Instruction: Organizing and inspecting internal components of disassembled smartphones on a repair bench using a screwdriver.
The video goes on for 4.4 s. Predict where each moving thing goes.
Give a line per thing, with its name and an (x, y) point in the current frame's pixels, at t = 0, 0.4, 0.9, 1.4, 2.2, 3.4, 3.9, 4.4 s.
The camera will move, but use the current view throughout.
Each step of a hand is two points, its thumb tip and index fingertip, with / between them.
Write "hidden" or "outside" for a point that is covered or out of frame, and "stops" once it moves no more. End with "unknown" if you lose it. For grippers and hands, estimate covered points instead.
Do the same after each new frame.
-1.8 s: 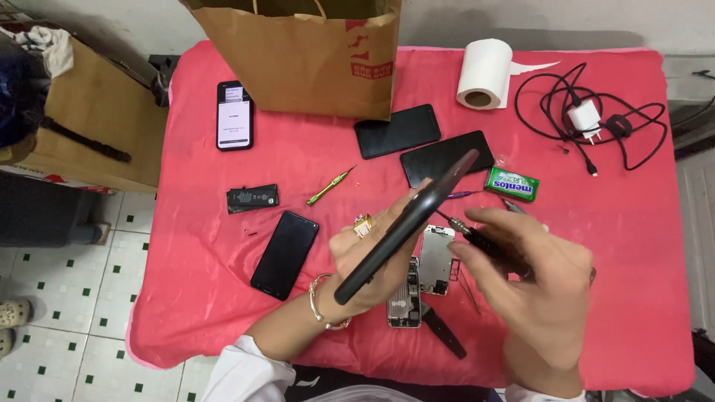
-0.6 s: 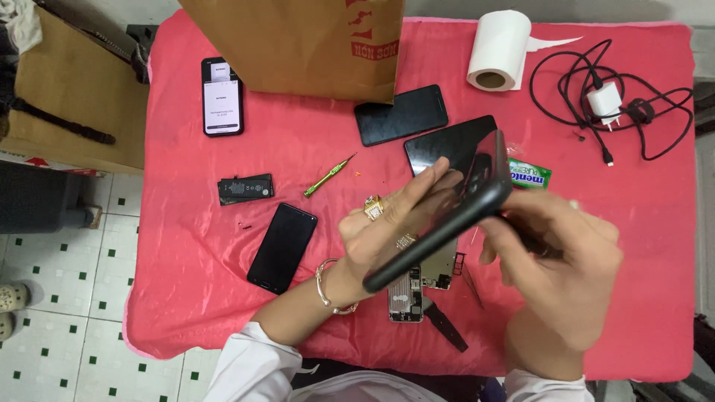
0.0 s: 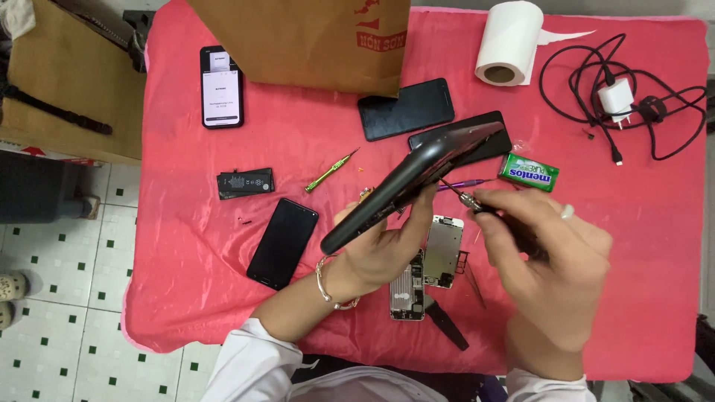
opened black phone chassis: (413, 182) (408, 177) (404, 176) (386, 122) (439, 134) (348, 220) (360, 237) (358, 238)
black screwdriver with silver collar: (500, 219) (492, 221) (493, 220) (482, 207) (496, 182) (458, 230) (512, 224) (499, 227)
left hand: (433, 194)/(415, 192) (429, 191)/(408, 176) (424, 191)/(410, 170) (413, 176)/(406, 180) (440, 188)/(440, 184) (342, 263)/(337, 241) (337, 276)/(332, 252) (345, 313)/(350, 296)
right hand: (485, 207)/(485, 197) (466, 208)/(476, 197) (472, 206)/(475, 193) (453, 200)/(463, 182) (460, 169)/(467, 174) (444, 247)/(448, 244) (504, 239)/(512, 218) (485, 310)/(477, 312)

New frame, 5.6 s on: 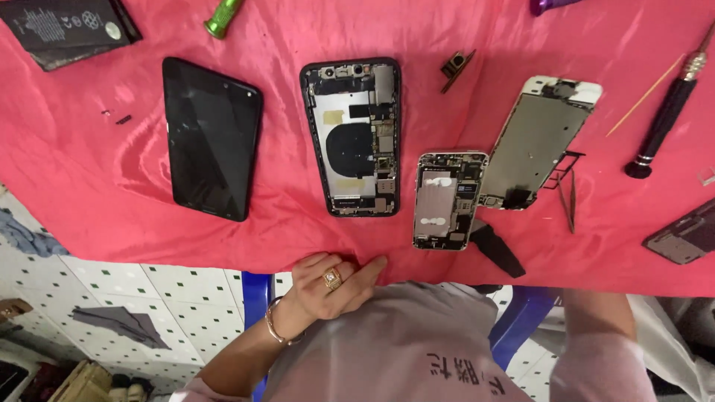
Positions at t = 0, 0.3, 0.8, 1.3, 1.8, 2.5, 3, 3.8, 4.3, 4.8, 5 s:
metal tweezers: (570, 199) (570, 199) (570, 199) (570, 199) (570, 199) (560, 194) (556, 189) (576, 183) (566, 183) (562, 190) (569, 190)
left hand: (364, 279)/(377, 272) (366, 272)/(381, 267) (368, 291)/(383, 279) (364, 334)/(374, 322) (366, 306)/(374, 303) (372, 284)/(382, 277) (289, 347)/(299, 336) unknown
right hand: (573, 197)/(575, 180) (516, 149)/(518, 140) (496, 154)/(497, 150) (521, 247)/(522, 237) (483, 322)/(485, 312) (570, 236)/(582, 226) (558, 262)/(571, 246) (576, 253)/(588, 247) (574, 245)/(594, 238) (580, 277)/(589, 268) (585, 271)/(615, 256)

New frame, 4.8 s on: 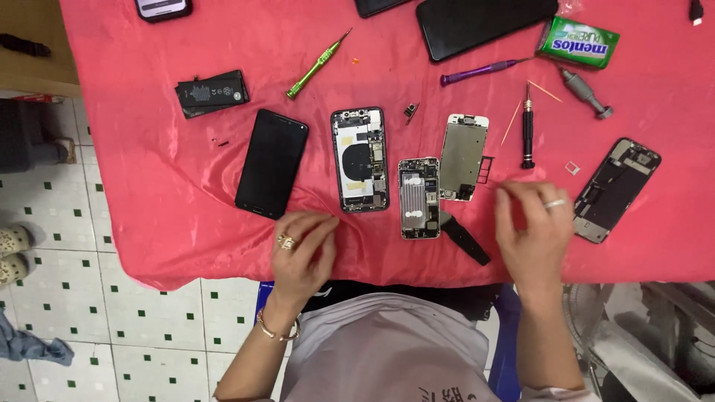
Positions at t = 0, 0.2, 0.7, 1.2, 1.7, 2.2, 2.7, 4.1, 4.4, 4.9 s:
black screwdriver with silver collar: (527, 130) (527, 130) (523, 130) (527, 143) (526, 143) (525, 146) (547, 191) (475, 235) (462, 250) (463, 260)
left hand: (328, 229)/(335, 222) (325, 238)/(332, 229) (223, 159)/(226, 150) outside outside outside (199, 105)/(198, 83) (420, 215)/(429, 196) (411, 220)/(420, 206) (409, 230)/(411, 213)
right hand: (501, 191)/(503, 184) (503, 189)/(515, 176) (516, 159)/(525, 147) (516, 157)/(527, 151) (522, 159)/(529, 151) (516, 157)/(527, 153) (543, 192)/(549, 184) (469, 234)/(475, 222) (451, 249)/(456, 236) (452, 258)/(457, 248)

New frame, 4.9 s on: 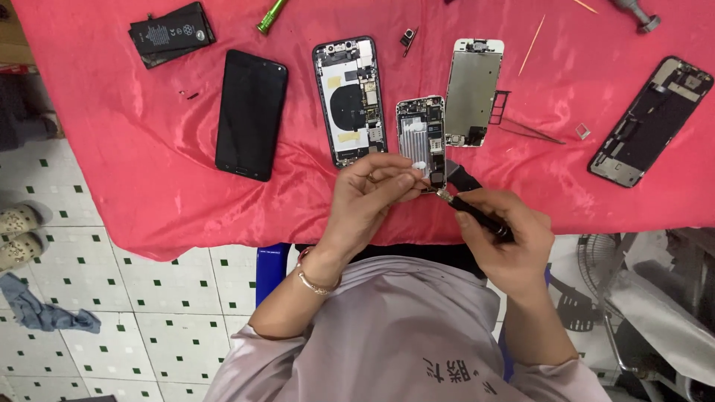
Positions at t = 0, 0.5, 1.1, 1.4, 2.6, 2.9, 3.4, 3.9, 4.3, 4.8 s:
black screwdriver with silver collar: (473, 211) (472, 229) (477, 231) (477, 226) (468, 130) (460, 127) (454, 125) (450, 121) (446, 118) (447, 112)
left hand: (409, 179)/(411, 160) (414, 209)/(414, 176) (416, 215)/(417, 189) (418, 210)/(420, 188) (427, 158)/(422, 124) (438, 153)/(429, 110) (434, 149)/(422, 107) (433, 149)/(421, 106) (430, 152)/(417, 108) (433, 144)/(418, 100)
right hand: (460, 209)/(465, 197) (460, 230)/(463, 217) (463, 231)/(463, 220) (462, 229)/(463, 202) (455, 127)/(460, 116) (447, 120)/(454, 113) (445, 119)/(451, 112) (440, 114)/(447, 108) (436, 112)/(445, 106) (437, 106)/(444, 99)

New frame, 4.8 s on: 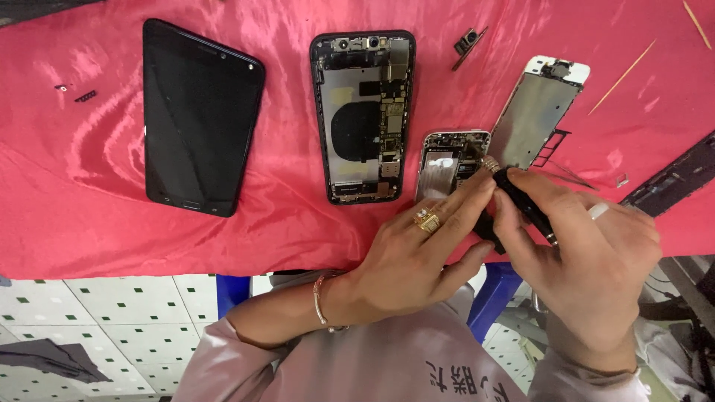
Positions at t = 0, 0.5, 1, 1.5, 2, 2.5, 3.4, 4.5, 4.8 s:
black screwdriver with silver collar: (517, 197) (513, 190) (514, 185) (513, 179) (513, 181) (512, 179) (496, 164) (571, 192) (577, 191)
left hand: (491, 239)/(487, 182) (488, 235)/(484, 179) (487, 239)/(478, 178) (481, 237)/(484, 184) (480, 236)/(484, 184) (476, 237)/(483, 186) (476, 237)/(484, 195) (486, 134)/(483, 135) (495, 130)/(495, 131)
right hand: (504, 181)/(515, 174) (499, 177)/(515, 171) (494, 179)/(517, 166) (494, 172)/(516, 161) (497, 165)/(517, 160) (496, 163)/(520, 156) (497, 159)/(502, 154) (560, 182)/(562, 183) (566, 184)/(572, 182)

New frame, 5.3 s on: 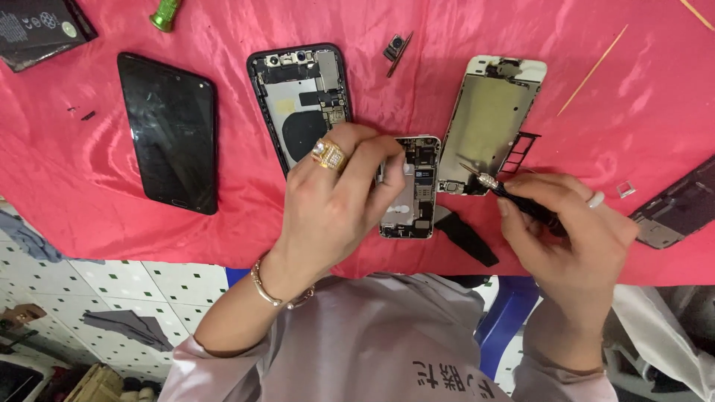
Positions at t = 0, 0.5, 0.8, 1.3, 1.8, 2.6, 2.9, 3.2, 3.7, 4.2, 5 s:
black screwdriver with silver collar: (518, 200) (519, 200) (520, 203) (521, 206) (445, 244) (430, 275) (418, 299) (424, 292) (436, 274) (454, 257) outside
opened small silver phone chassis: (410, 188) (411, 194) (412, 197) (416, 196) (404, 225) (378, 266) (371, 269) (380, 263) (390, 250) (391, 257) outside
left hand: (398, 148)/(394, 147) (406, 147)/(406, 145) (390, 144)/(402, 153) (387, 139)/(400, 154) (387, 195)/(396, 192) (358, 307)/(343, 311) (360, 319)/(346, 331) (374, 315)/(361, 329) (390, 292)/(376, 303) (291, 290)/(288, 297) outside/(302, 398)
right hand: (505, 192)/(510, 192) (501, 193)/(512, 189) (503, 194)/(515, 192) (505, 197)/(518, 196) (414, 235)/(441, 205) (404, 259)/(418, 261) (403, 272)/(410, 279) (418, 266)/(422, 278) (429, 257)/(431, 261) (424, 256)/(433, 275) outside

